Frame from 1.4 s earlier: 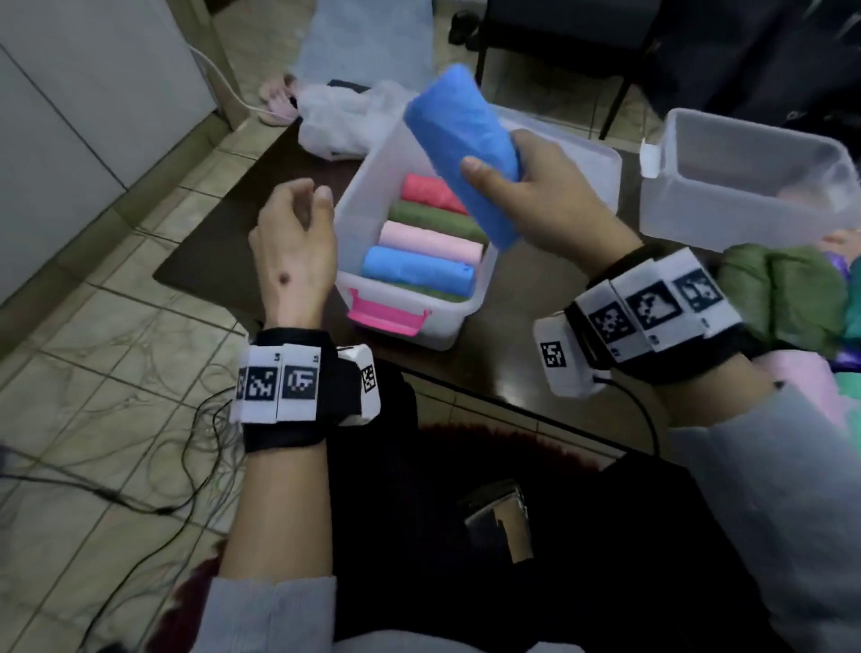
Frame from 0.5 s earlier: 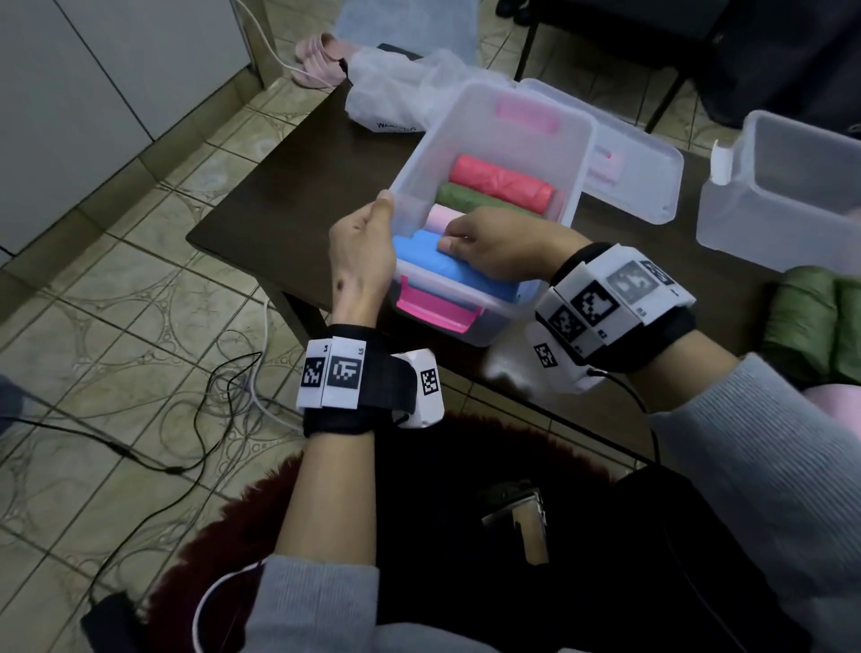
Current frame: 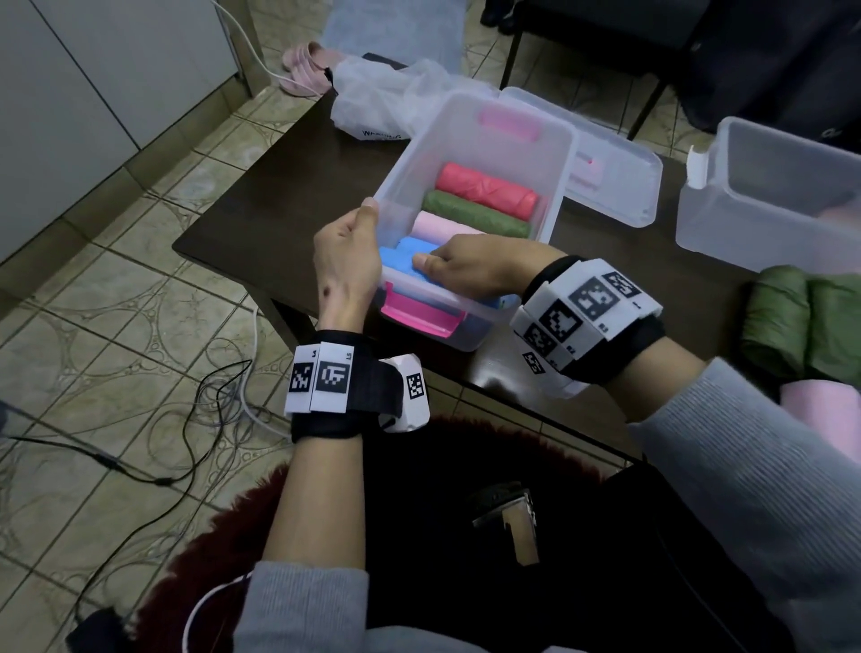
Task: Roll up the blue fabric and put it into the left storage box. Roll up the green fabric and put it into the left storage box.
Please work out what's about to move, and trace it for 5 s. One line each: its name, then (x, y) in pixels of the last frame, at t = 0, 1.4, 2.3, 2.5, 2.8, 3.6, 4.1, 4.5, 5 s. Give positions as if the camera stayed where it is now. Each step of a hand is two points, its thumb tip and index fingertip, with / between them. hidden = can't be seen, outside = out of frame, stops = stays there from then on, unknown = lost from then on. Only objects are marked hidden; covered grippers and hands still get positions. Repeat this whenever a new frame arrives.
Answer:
olive green fabric roll: (776, 320) (776, 320) (717, 306) (677, 309) (641, 331) (649, 341) (617, 351) (610, 342) (644, 309)
left hand: (369, 193)/(384, 228) (673, 294)/(653, 249) (649, 380)/(622, 329) (646, 379)/(616, 323) (610, 331)/(575, 283) (629, 322)/(603, 340) (635, 336)/(598, 364) (571, 308)/(546, 306) (579, 311)/(582, 282)
right hand: (412, 254)/(436, 287) (722, 277)/(727, 262) (720, 337)/(758, 298) (692, 345)/(712, 293) (676, 362)/(667, 302) (676, 326)/(694, 321) (642, 341)/(618, 306) (624, 394)/(623, 321) (693, 316)/(708, 296)

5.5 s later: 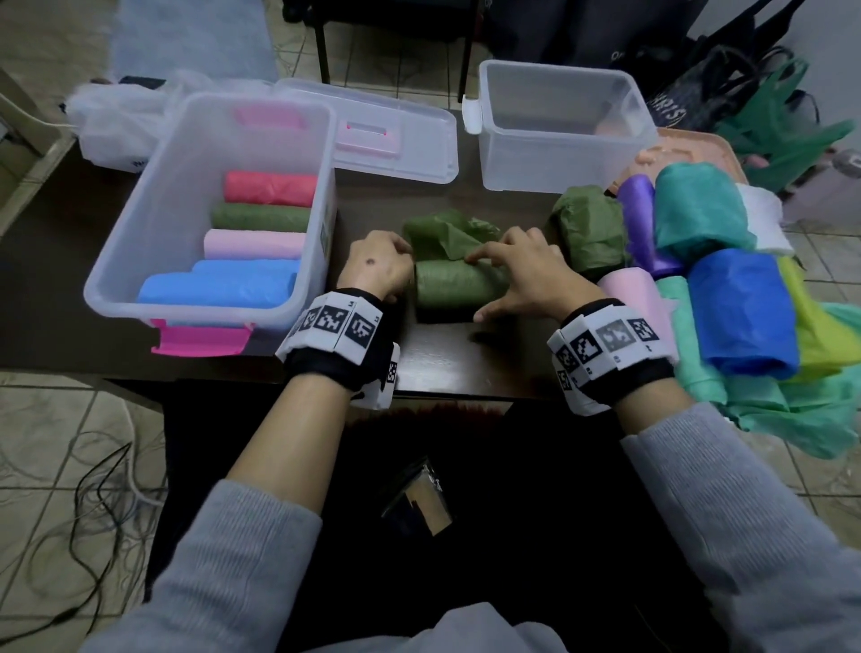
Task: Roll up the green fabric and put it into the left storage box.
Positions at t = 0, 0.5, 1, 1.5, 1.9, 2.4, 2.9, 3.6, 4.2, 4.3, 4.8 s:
olive green fabric roll: (457, 273) (467, 275) (467, 287) (466, 302) (465, 307) (462, 308) (460, 303) (455, 291) (464, 283) (465, 283) (469, 315)
left hand: (401, 254)/(412, 254) (457, 241)/(442, 238) (474, 263)/(477, 239) (479, 297)/(483, 257) (479, 298)/(483, 255) (472, 294)/(470, 240) (462, 299)/(459, 301) (450, 282)/(444, 286) (461, 320)/(451, 281) (455, 332)/(447, 282) (440, 353)/(447, 308)
right hand: (470, 315)/(467, 253) (461, 347)/(466, 292) (455, 361)/(454, 312) (459, 379)/(438, 324) (458, 382)/(429, 326) (454, 386)/(439, 324) (458, 358)/(455, 330) (463, 319)/(485, 293) (484, 318)/(471, 284) (483, 316)/(469, 290) (474, 342)/(467, 305)

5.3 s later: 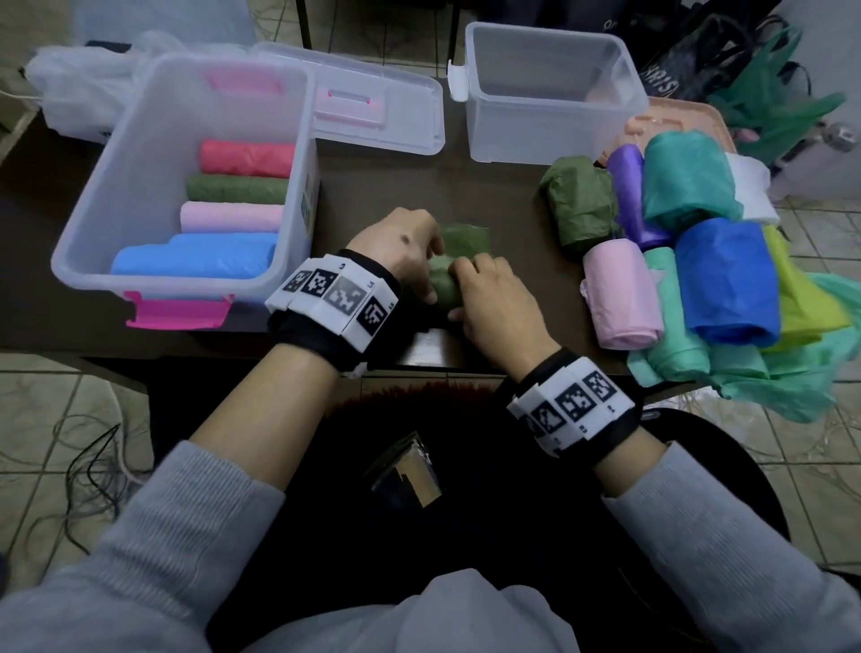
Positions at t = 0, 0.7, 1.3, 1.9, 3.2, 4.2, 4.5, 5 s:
olive green fabric roll: (451, 273) (457, 269) (454, 270) (458, 266) (199, 216) (209, 226) stops
left hand: (436, 301)/(437, 253) (442, 243)/(447, 235) (441, 242)/(449, 232) (447, 213)/(467, 197) (55, 214)/(99, 258) (50, 213)/(104, 231) (55, 199)/(102, 224) (66, 192)/(104, 210)
right hand: (454, 303)/(456, 270) (452, 264)/(452, 253) (440, 278)/(447, 254) (445, 292)/(465, 242) (210, 235)/(217, 183) (297, 156)/(289, 154) (290, 154)/(275, 174) (293, 157)/(277, 167)

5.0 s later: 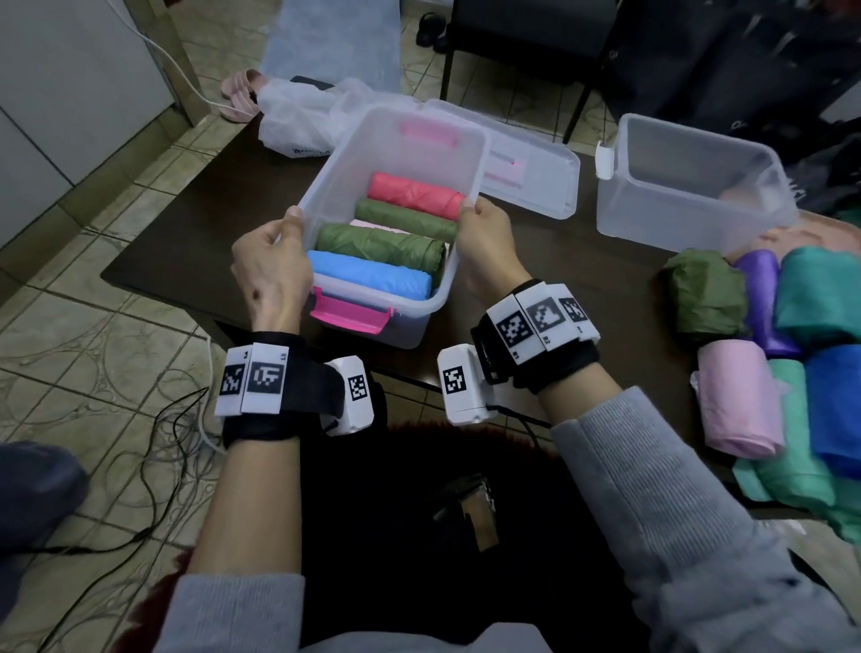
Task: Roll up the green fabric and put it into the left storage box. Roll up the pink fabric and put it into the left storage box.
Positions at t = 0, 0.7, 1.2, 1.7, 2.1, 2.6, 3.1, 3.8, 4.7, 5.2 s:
pink fabric roll: (739, 397) (739, 397) (710, 361) (609, 324) (610, 336) (568, 331) (584, 329) (605, 319) (636, 335) (595, 283)
left hand: (291, 200)/(303, 216) (598, 318)/(594, 277) (578, 355)/(565, 318) (572, 359)/(541, 309) (586, 365)/(571, 315) (545, 288)/(533, 287) (581, 315)/(562, 323) (595, 286)/(556, 241) (593, 329)/(624, 313) (589, 178)/(567, 145)
right hand: (457, 203)/(437, 207) (648, 296)/(647, 285) (693, 369)/(743, 352) (586, 335)/(582, 291) (590, 322)/(626, 327) (592, 343)/(576, 298) (558, 360)/(583, 329) (576, 355)/(633, 318) (679, 351)/(681, 338) (599, 354)/(583, 310)

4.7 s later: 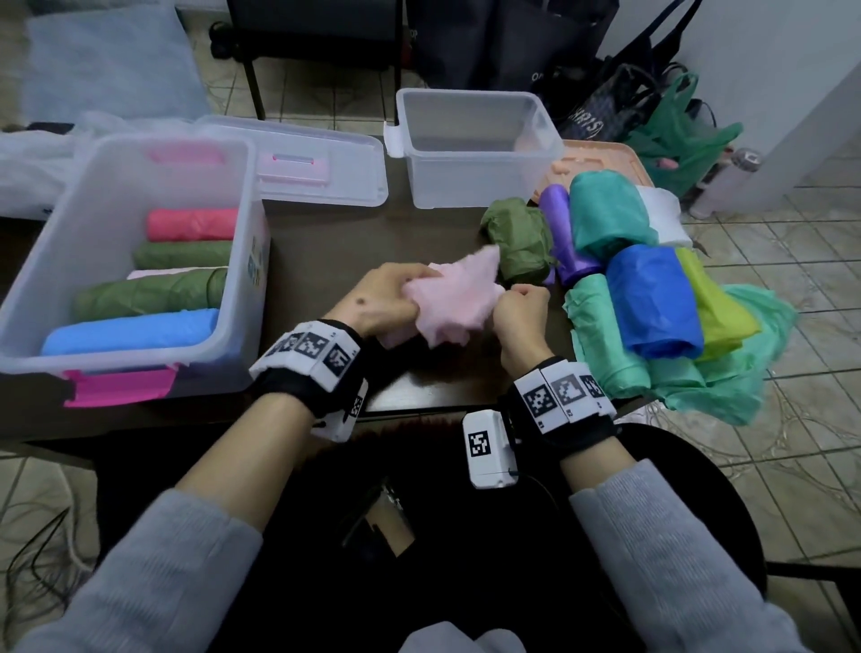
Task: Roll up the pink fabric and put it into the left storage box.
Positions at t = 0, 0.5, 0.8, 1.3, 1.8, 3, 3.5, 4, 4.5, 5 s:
pink fabric roll: (448, 299) (392, 263) (409, 295) (410, 300) (410, 303) (406, 297) (410, 294) (409, 283) (413, 299) (405, 303)
left hand: (420, 304)/(444, 279) (358, 162)/(328, 134) (415, 282)/(410, 258) (424, 306)/(431, 269) (404, 288)/(403, 277) (403, 287)/(397, 298) (405, 281)/(395, 300) (388, 262)/(383, 285) (375, 280)/(382, 283) (390, 281)/(395, 276)
right hand: (498, 299)/(499, 286) (435, 325)/(409, 289) (415, 357)/(416, 318) (422, 367)/(399, 326) (407, 356)/(408, 332) (402, 338)/(415, 304) (404, 309)/(422, 284) (414, 321)/(413, 280) (410, 305)/(421, 290) (411, 304)/(416, 284)

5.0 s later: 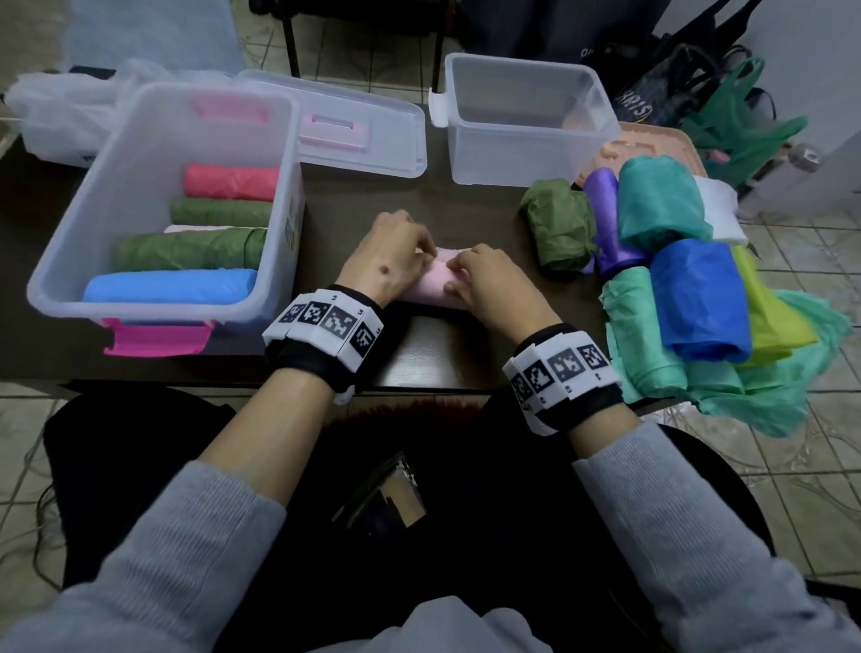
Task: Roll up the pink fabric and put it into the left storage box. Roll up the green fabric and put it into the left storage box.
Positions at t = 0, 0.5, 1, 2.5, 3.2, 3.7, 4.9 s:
pink fabric roll: (439, 280) (445, 294) (440, 298) (180, 201) (182, 206) (209, 206) (209, 206)
olive green fabric roll: (560, 224) (560, 224) (560, 224) (560, 224) (560, 224) (560, 224) (468, 249)
left hand: (425, 256)/(429, 252) (416, 303)/(441, 271) (413, 284)/(441, 273) (31, 210)/(75, 256) (27, 205)/(80, 240) (53, 193)/(24, 165) (464, 316)/(416, 256)
right hand: (445, 282)/(450, 262) (438, 326)/(451, 277) (423, 335)/(452, 286) (183, 212)/(205, 164) (166, 206)/(196, 176) (229, 119)/(228, 85) (454, 238)/(485, 239)

